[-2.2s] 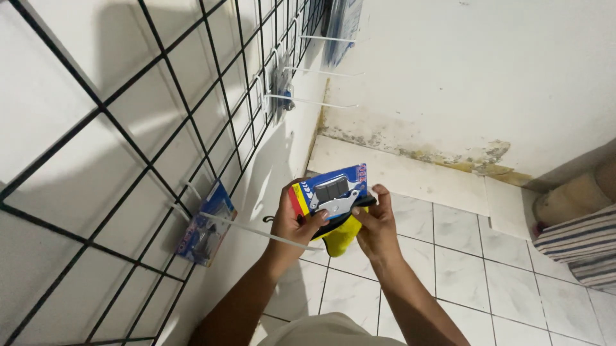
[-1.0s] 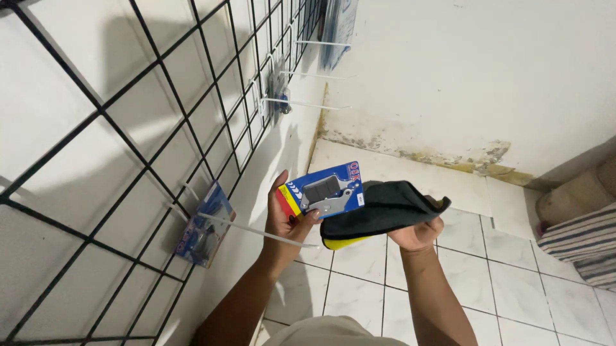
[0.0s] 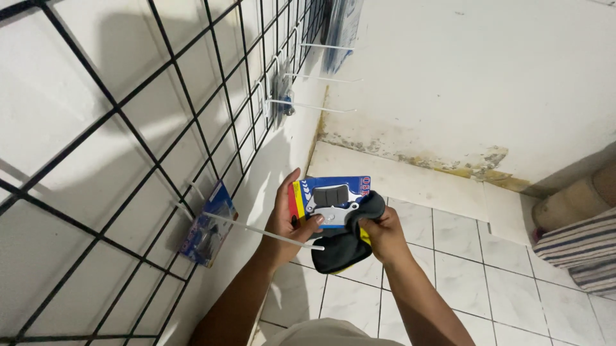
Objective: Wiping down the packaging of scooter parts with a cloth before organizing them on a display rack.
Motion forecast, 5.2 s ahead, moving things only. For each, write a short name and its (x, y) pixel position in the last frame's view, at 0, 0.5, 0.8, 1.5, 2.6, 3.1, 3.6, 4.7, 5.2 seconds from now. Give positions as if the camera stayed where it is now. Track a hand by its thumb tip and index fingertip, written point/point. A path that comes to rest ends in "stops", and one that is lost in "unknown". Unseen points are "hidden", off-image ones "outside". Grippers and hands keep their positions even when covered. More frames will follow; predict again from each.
blue brake pad package: (330, 201) (331, 196) (328, 196) (335, 192) (334, 195) (333, 196) (336, 196) (337, 195) (341, 194)
yellow and black cloth: (350, 238) (346, 240) (334, 240) (347, 233) (347, 236) (348, 234) (352, 231) (345, 232) (347, 232)
left hand: (321, 218)/(294, 170) (318, 211)/(292, 170) (321, 215)/(294, 180) (332, 221)/(323, 196) (326, 217)/(322, 195) (325, 217)/(320, 198) (331, 220)/(327, 199) (323, 211)/(310, 178) (334, 223)/(314, 182)
right hand: (359, 219)/(358, 219) (354, 217)/(352, 217) (340, 224)/(342, 216) (361, 216)/(357, 212) (358, 218)/(354, 215) (357, 220)/(356, 212) (364, 215)/(364, 203) (347, 227)/(353, 204) (345, 219)/(355, 195)

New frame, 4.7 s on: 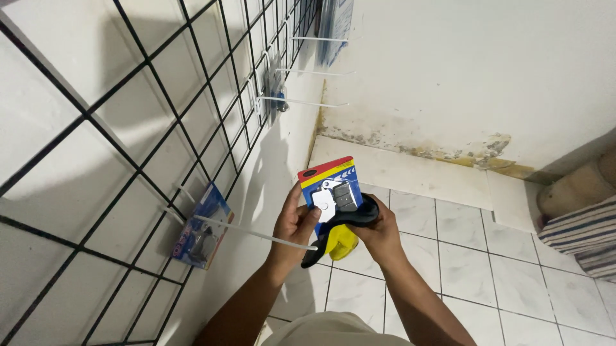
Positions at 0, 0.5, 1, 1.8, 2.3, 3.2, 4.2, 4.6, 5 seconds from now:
yellow and black cloth: (343, 231) (344, 230) (339, 230) (340, 235) (337, 239) (343, 233) (345, 246) (343, 251) (346, 243)
left hand: (318, 211)/(304, 178) (330, 222)/(308, 182) (328, 222)/(307, 183) (326, 217)/(295, 174) (322, 214)/(296, 172) (322, 214)/(303, 173) (325, 219)/(307, 180) stops
right hand: (344, 225)/(349, 202) (342, 218)/(351, 193) (339, 219)/(349, 195) (344, 223)/(347, 209) (343, 215)/(343, 211) (339, 230)/(348, 203) (353, 232)/(353, 214) (352, 232)/(354, 215) (350, 238)/(352, 215)

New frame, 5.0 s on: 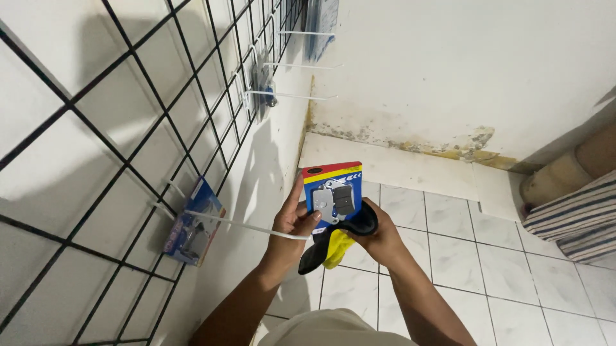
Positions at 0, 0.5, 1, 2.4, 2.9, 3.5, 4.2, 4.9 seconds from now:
blue brake pad package: (334, 194) (333, 192) (336, 193) (340, 177) (328, 177) (337, 182) stops
yellow and black cloth: (339, 238) (337, 239) (338, 240) (340, 215) (336, 222) (340, 222) stops
left hand: (320, 215)/(298, 175) (322, 215)/(299, 176) (328, 222)/(301, 178) (323, 204)/(306, 162) (327, 209)/(293, 164) (320, 211)/(306, 173) stops
right hand: (343, 233)/(345, 210) (339, 230)/(341, 212) (342, 231)/(345, 210) (337, 204)/(347, 186) (330, 200)/(351, 162) (340, 209)/(361, 168) (340, 207)/(356, 168) (347, 214)/(353, 169)

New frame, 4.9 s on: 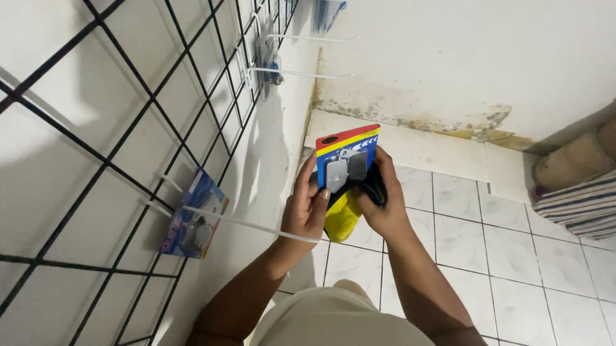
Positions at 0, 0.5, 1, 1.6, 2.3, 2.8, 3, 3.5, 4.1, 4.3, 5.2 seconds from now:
left hand: (325, 194)/(314, 154) (326, 192)/(317, 157) (334, 194)/(322, 154) (331, 187)/(319, 145) (333, 186)/(323, 144) (332, 185)/(320, 144) (331, 183)/(318, 141) (331, 184)/(316, 144) (334, 188)/(318, 148) (333, 188)/(316, 148) (338, 188)/(322, 146)
right hand: (356, 194)/(365, 146) (347, 187)/(360, 146) (353, 188)/(364, 145) (368, 192)/(375, 151) (367, 194)/(375, 152) (362, 193)/(369, 155) (366, 197)/(374, 154) (351, 202)/(373, 151) (354, 196)/(372, 155) (355, 199)/(372, 156) (359, 193)/(361, 165)

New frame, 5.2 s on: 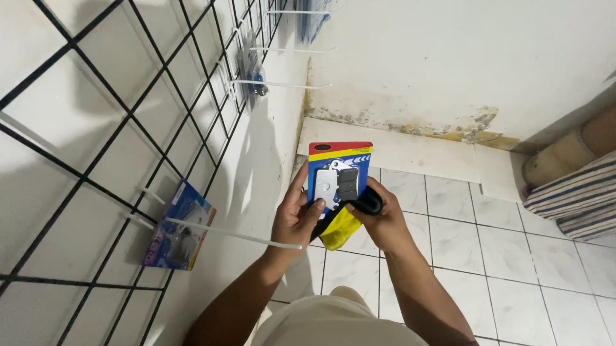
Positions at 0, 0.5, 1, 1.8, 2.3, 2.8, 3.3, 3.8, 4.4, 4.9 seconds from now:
left hand: (322, 204)/(304, 163) (321, 203)/(303, 163) (314, 205)/(303, 165) (317, 205)/(304, 166) (320, 208)/(304, 168) (320, 210)/(304, 169) (323, 214)/(306, 174) (326, 218)/(315, 181) (322, 213)/(308, 173) (313, 202)/(298, 161)
right hand: (345, 206)/(345, 179) (339, 210)/(345, 178) (351, 200)/(355, 174) (350, 184)/(359, 159) (332, 207)/(353, 167) (339, 204)/(356, 168) (341, 198)/(353, 173) (343, 194)/(359, 181) (363, 178)/(356, 181) (354, 202)/(362, 159)

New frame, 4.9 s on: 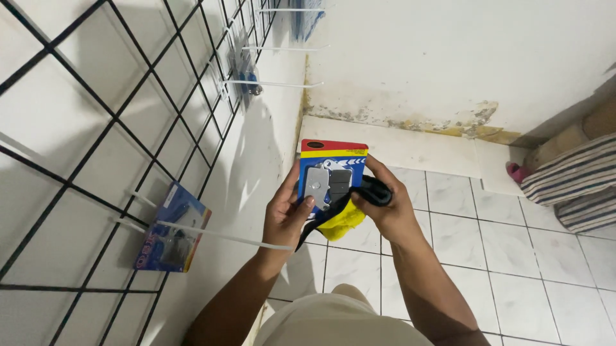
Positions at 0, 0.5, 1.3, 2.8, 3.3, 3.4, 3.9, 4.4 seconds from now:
blue brake pad package: (331, 176) (333, 177) (329, 176) (332, 179) (334, 181) (334, 181) (331, 179) (318, 174)
left hand: (312, 199)/(297, 158) (313, 203)/(300, 163) (315, 199)/(295, 161) (318, 205)/(297, 167) (319, 206)/(301, 167) (319, 207)/(300, 168) (316, 205)/(297, 167) (305, 196)/(281, 159)
right hand: (353, 198)/(361, 156) (354, 192)/(364, 152) (347, 193)/(360, 152) (356, 188)/(369, 151) (360, 188)/(366, 153) (361, 187)/(367, 152) (354, 188)/(367, 146) (340, 205)/(361, 155)

